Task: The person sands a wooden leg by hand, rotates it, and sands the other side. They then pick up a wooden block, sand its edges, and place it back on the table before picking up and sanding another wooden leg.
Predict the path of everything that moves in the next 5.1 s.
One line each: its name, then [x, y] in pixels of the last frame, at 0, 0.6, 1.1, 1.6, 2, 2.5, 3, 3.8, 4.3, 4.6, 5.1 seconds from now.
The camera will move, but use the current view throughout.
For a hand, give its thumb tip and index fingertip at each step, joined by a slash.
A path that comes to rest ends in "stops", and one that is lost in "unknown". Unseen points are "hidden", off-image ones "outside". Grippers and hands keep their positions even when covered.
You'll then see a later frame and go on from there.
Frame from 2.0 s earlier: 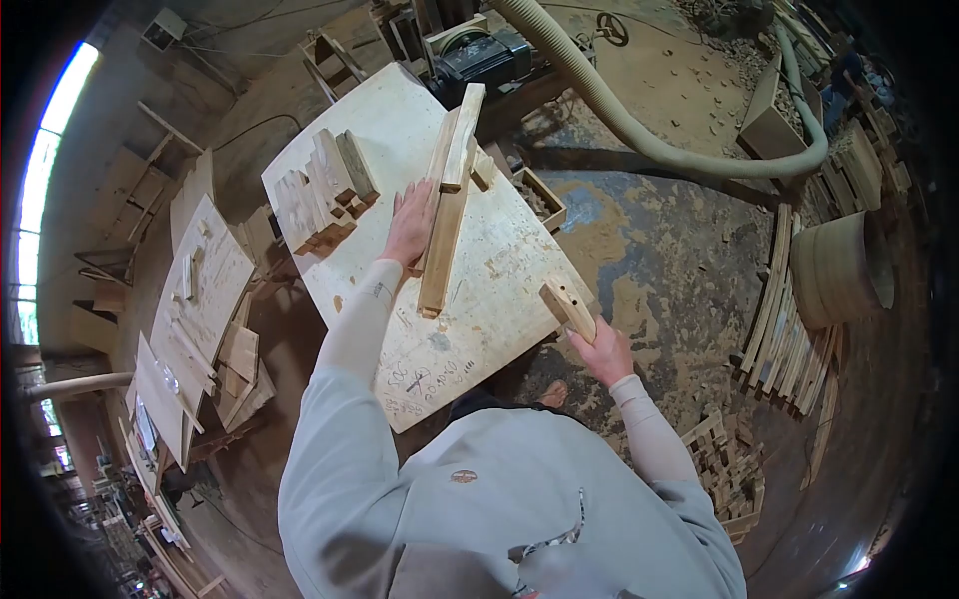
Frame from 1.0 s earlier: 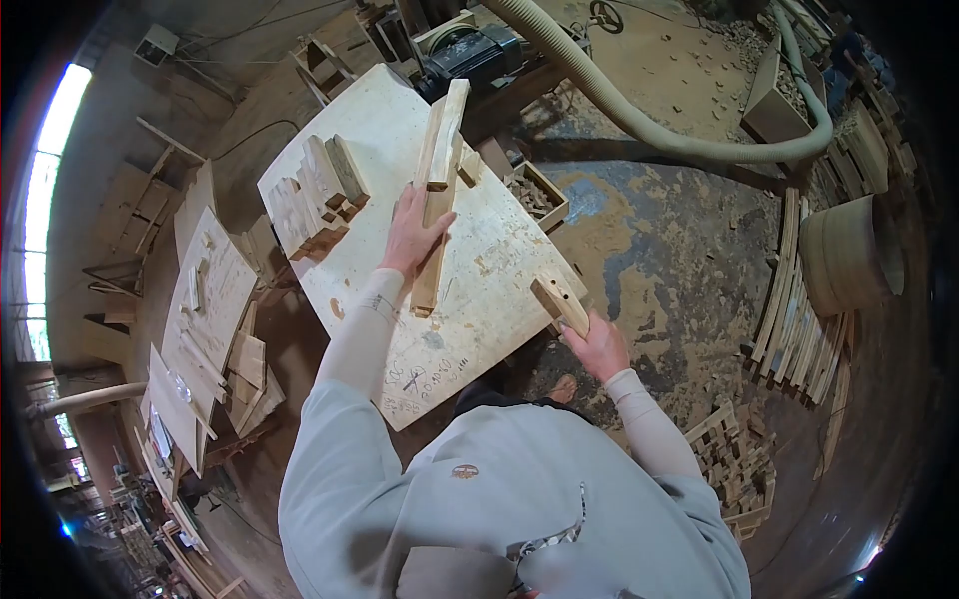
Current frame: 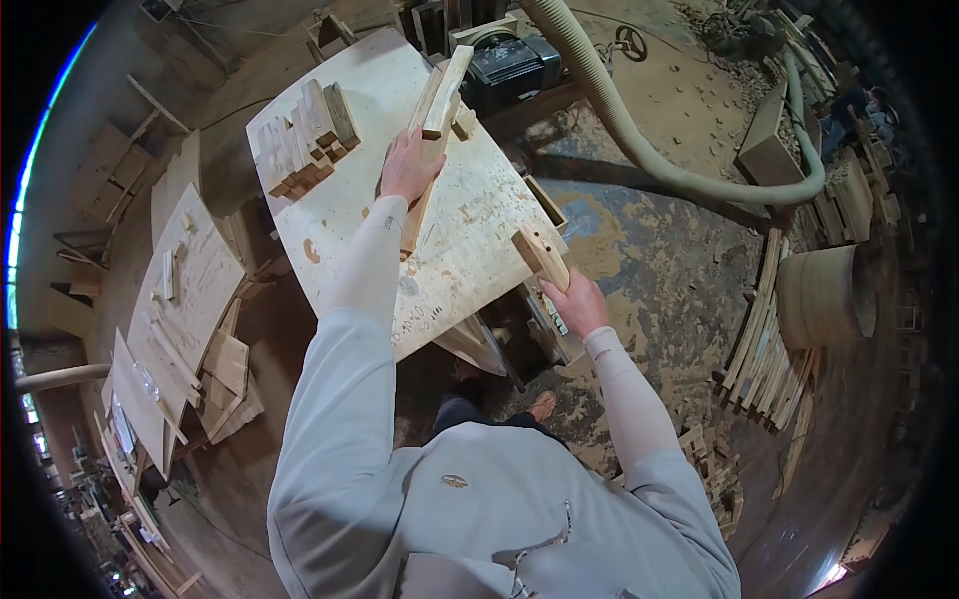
short pale wooden block: [424, 108] [419, 113] [422, 98] [430, 96] [430, 96] [423, 107] [422, 105] [431, 94] [432, 90] [429, 96] [424, 104]
left hand: [444, 158]/[418, 126] [413, 159]/[398, 138] [407, 151]/[406, 129] [416, 139]/[416, 125] [415, 141]/[415, 125] [415, 139]/[414, 122] [415, 146]/[404, 126] [418, 132]/[419, 118] stops

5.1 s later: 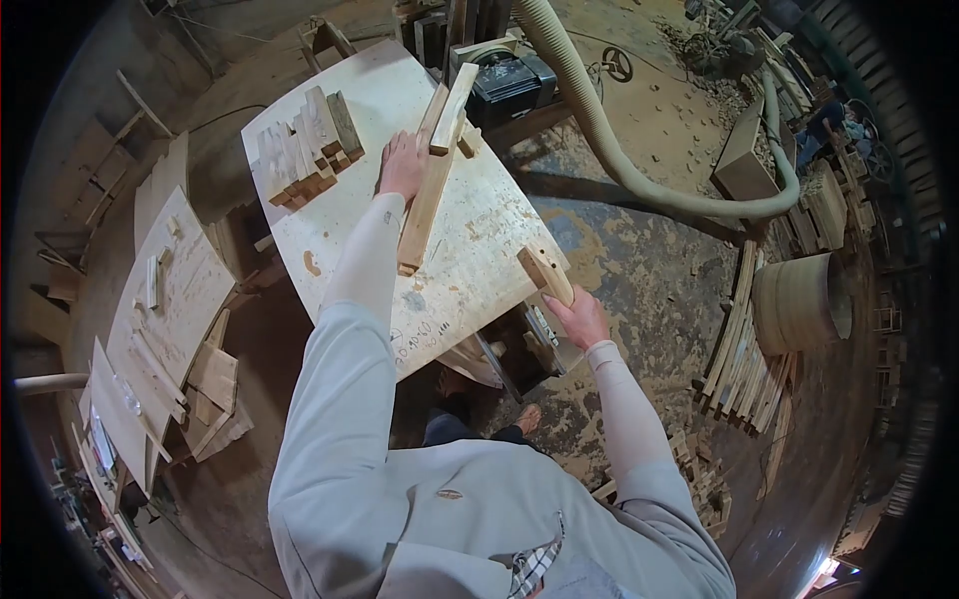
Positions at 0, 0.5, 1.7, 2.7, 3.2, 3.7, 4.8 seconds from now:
left hand: [424, 146]/[420, 131] [421, 148]/[419, 125] [416, 157]/[429, 132] [424, 147]/[420, 141] [413, 140]/[412, 132] [429, 136]/[419, 132] [433, 122]/[423, 121]

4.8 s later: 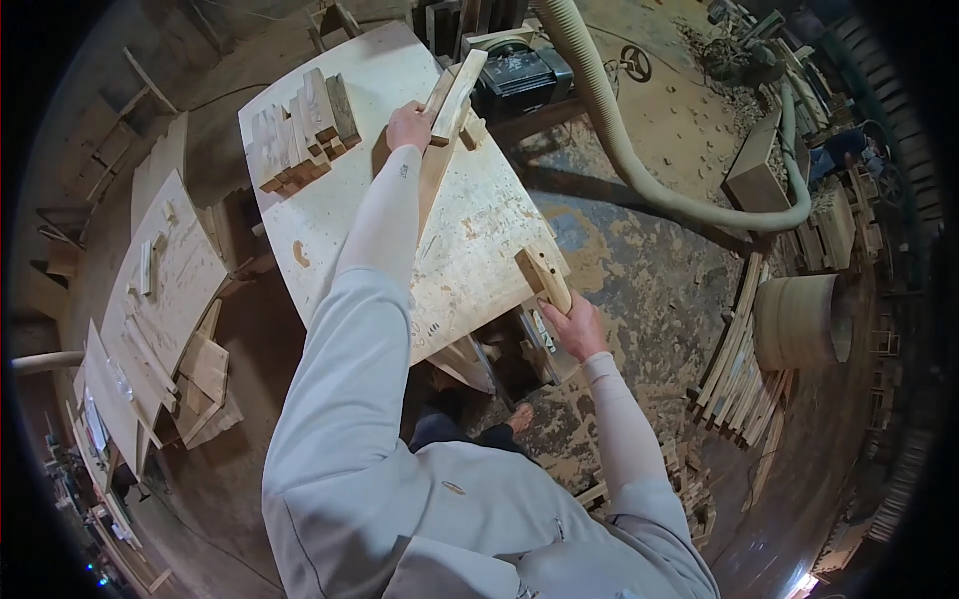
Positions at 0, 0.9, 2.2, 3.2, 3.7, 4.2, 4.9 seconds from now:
white sliding machine table with wooden fence and handle: [415, 195] [419, 192] [386, 182] [411, 162] [411, 182] [404, 192] [420, 193]
left hand: [433, 111]/[423, 110] [433, 113]/[423, 111] [415, 113]/[407, 99] [436, 105]/[430, 109] stops

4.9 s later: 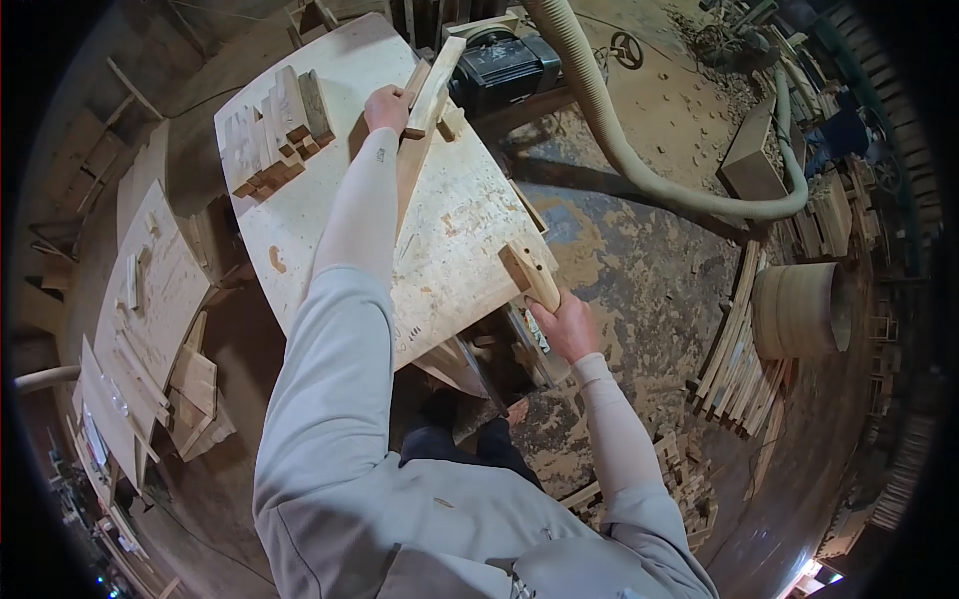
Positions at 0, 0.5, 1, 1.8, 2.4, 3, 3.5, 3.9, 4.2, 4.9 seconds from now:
short pale wooden block: [415, 85] [414, 84] [393, 81] [407, 84] [411, 84] [410, 87] [495, 96] [697, 365] [706, 445] [719, 409]
white sliding machine table with wooden fence and handle: [390, 190] [374, 185] [364, 167] [362, 149] [361, 152] [364, 153] [394, 160] [471, 202] [537, 219] [490, 168]
left hand: [413, 92]/[404, 97] [416, 98]/[408, 96] [391, 91]/[392, 96] [400, 93]/[395, 101] [410, 101]/[398, 96] [402, 115]/[394, 110] [472, 129]/[476, 104] [666, 379]/[688, 332] [694, 426]/[707, 381] [678, 378]/[669, 349]
right hand: [531, 302]/[549, 302] [532, 304]/[552, 302] [537, 301]/[556, 303] [538, 300]/[559, 301] [537, 299]/[558, 302] [539, 299]/[562, 301] [550, 292]/[576, 285] [696, 367]/[678, 357] [721, 447]/[711, 440] [733, 406]/[722, 406]

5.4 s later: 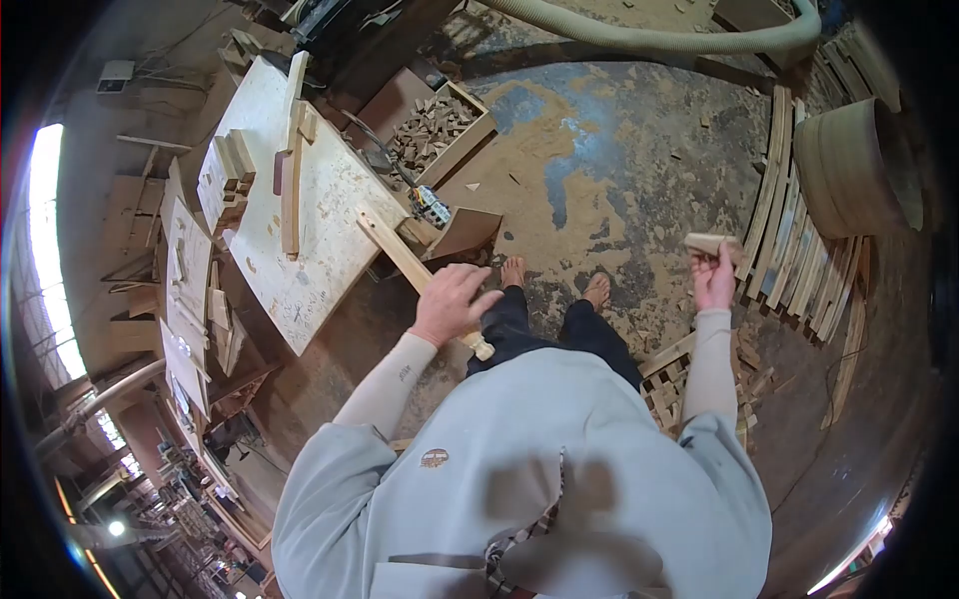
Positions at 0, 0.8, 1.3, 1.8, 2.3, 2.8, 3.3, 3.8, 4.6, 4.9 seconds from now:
short pale wooden block: [712, 244] [733, 258] hidden hidden hidden hidden hidden hidden hidden hidden
white sliding machine table with wooden fence and handle: [294, 207] [305, 187] [298, 194] [300, 190] [274, 222] [266, 239] [273, 227] [262, 239] [241, 225] [237, 225]
left hand: [498, 294]/[488, 271] [510, 291]/[494, 277] [500, 289]/[484, 275] [505, 289]/[493, 272] [494, 293]/[488, 275] [388, 359]/[379, 345] [411, 401]/[408, 399] [328, 347]/[322, 337] [255, 164]/[237, 155] [245, 168]/[238, 155]
right hand: [726, 242]/[713, 239] [746, 256]/[737, 252] [800, 157]/[794, 155] [661, 338]/[661, 349] [605, 264]/[618, 257] [445, 343]/[465, 319] [443, 331]/[464, 306] [443, 334]/[460, 315] [409, 285]/[430, 262] [403, 282]/[423, 267]

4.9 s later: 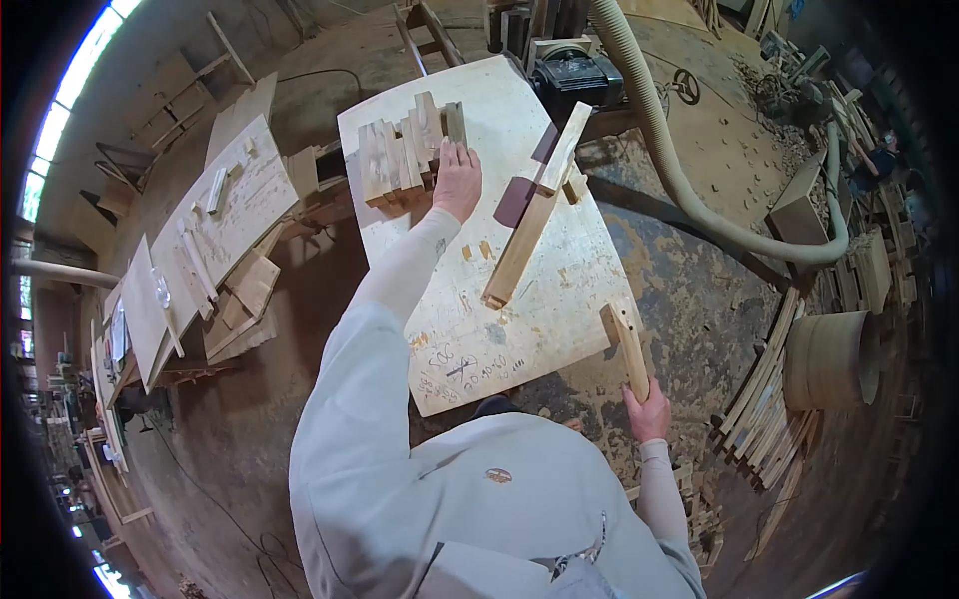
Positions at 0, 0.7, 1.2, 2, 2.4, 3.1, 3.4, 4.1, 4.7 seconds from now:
short grey-brown wooden block: [456, 130] [525, 162] [544, 148] [551, 145] [553, 139] [551, 133] [548, 131] stops
white sliding machine table with wooden fence and handle: [490, 237] [500, 239] [501, 238] [525, 241] [535, 237] [522, 236] [515, 233] [499, 227] [503, 228]
left hand: [468, 168]/[466, 147] [501, 180]/[505, 177] [534, 162]/[531, 155] [542, 159]/[532, 151] [543, 154]/[531, 146] [544, 145]/[535, 137] [542, 143]/[536, 136] [527, 147]/[522, 129] [533, 148]/[524, 147]
right hand: [626, 387]/[642, 379] [627, 390]/[644, 377] [627, 390]/[644, 377] [628, 366]/[639, 370] [628, 366]/[638, 368] [615, 356]/[625, 359] [611, 353]/[620, 358] [613, 355]/[622, 356] [617, 355]/[628, 363]

